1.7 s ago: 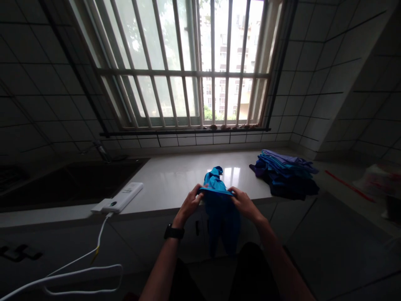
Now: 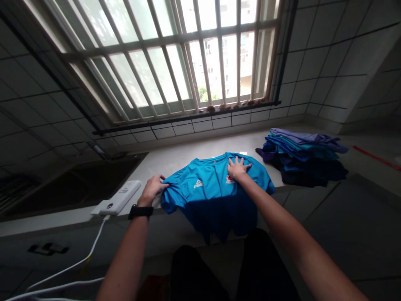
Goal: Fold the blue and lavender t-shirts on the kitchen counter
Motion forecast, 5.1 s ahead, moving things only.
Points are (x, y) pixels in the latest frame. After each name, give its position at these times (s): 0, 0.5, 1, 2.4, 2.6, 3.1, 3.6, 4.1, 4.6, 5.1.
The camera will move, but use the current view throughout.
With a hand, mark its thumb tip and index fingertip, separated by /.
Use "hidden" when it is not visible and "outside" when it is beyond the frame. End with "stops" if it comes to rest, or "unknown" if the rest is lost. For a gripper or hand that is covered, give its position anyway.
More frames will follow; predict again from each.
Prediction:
left hand: (167, 184)/(163, 181) (183, 170)/(184, 165) (199, 171)/(198, 167) stops

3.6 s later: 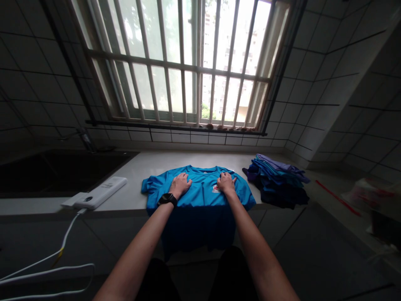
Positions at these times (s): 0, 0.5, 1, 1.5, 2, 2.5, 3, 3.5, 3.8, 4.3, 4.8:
right hand: (220, 178)/(218, 176) (220, 178)/(218, 176) (220, 178)/(218, 177) (220, 178)/(218, 177) (220, 178)/(218, 177) (220, 178)/(218, 177) (235, 179)/(229, 174) (240, 176)/(241, 177) (243, 182)/(243, 179) (252, 193)/(255, 187) (248, 178)/(248, 181)

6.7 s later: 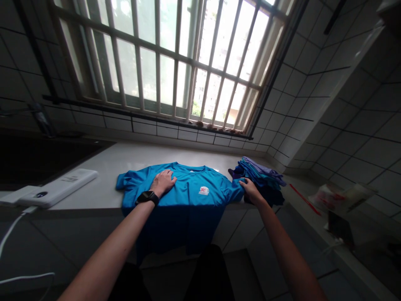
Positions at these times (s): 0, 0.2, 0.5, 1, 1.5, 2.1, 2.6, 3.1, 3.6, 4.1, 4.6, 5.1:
left hand: (174, 177)/(173, 174) (174, 177)/(173, 174) (175, 177)/(173, 173) (174, 177)/(174, 173) (174, 177)/(174, 175) (173, 177)/(171, 173) (172, 176)/(170, 172) (130, 181)/(125, 178) (117, 170)/(112, 168) (118, 188)/(111, 184) (134, 157)/(128, 158) (146, 180)/(142, 181)
right hand: (239, 181)/(239, 178) (236, 179)/(240, 173) (227, 176)/(226, 171) (219, 188)/(217, 189) (221, 190)/(215, 187) (218, 181)/(217, 176) (205, 180)/(207, 174) (208, 178)/(207, 176) stops

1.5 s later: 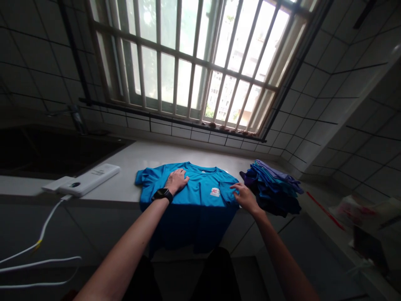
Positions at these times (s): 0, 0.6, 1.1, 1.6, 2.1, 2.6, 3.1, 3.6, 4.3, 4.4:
blue t-shirt with white print: (190, 201) (192, 202) (192, 200) (193, 199) (192, 201) (192, 200) (195, 201) (196, 201) stops
left hand: (187, 176)/(186, 174) (186, 176)/(183, 172) (185, 175)/(182, 170) (147, 177)/(143, 174) (137, 166)/(132, 164) (137, 183)/(131, 179) (152, 155)/(146, 155) (161, 177)/(158, 178) (178, 205)/(174, 197) (182, 202)/(175, 197)
right hand: (232, 192)/(227, 189) (229, 183)/(228, 178) (216, 181)/(218, 175) (219, 179)/(218, 177) stops

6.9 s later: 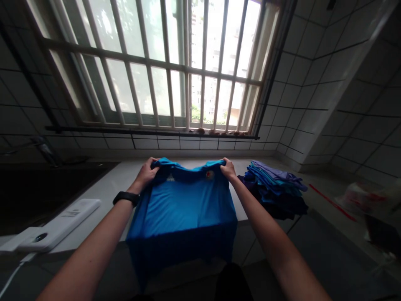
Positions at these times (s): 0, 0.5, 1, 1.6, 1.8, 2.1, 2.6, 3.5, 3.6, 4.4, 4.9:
blue t-shirt with white print: (186, 213) (186, 212) (189, 214) (190, 205) (191, 207) stops
left hand: (163, 167)/(159, 165) (151, 210)/(140, 208) (146, 224)/(152, 218) unknown
right hand: (220, 167)/(217, 166) (231, 203)/(232, 204) (233, 214)/(225, 213) (236, 201)/(228, 198) (236, 203)/(229, 202) (244, 209)/(235, 207) (233, 213)/(226, 210) (229, 213)/(232, 202) stops

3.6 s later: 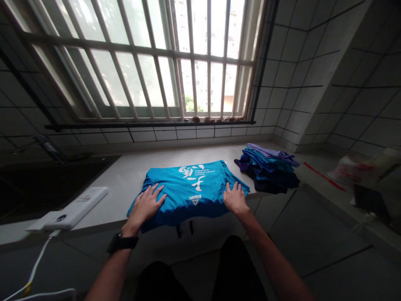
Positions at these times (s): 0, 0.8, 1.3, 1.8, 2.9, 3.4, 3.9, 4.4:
blue t-shirt with white print: (188, 192) (189, 191) (190, 191) (190, 192) (195, 183) (202, 183) (203, 184) (205, 192)
left hand: (163, 196)/(163, 186) (164, 196)/(162, 186) (164, 195)/(163, 186) (164, 196)/(163, 186) (172, 198)/(171, 189) (184, 212)/(179, 198) (167, 210)/(179, 203) (179, 226)/(190, 217)
right hand: (225, 192)/(228, 183) (225, 192)/(228, 183) (225, 192)/(228, 183) (225, 193)/(229, 183) (205, 189)/(208, 180) (223, 185)/(218, 179) (221, 204)/(211, 198) (246, 215)/(230, 203)

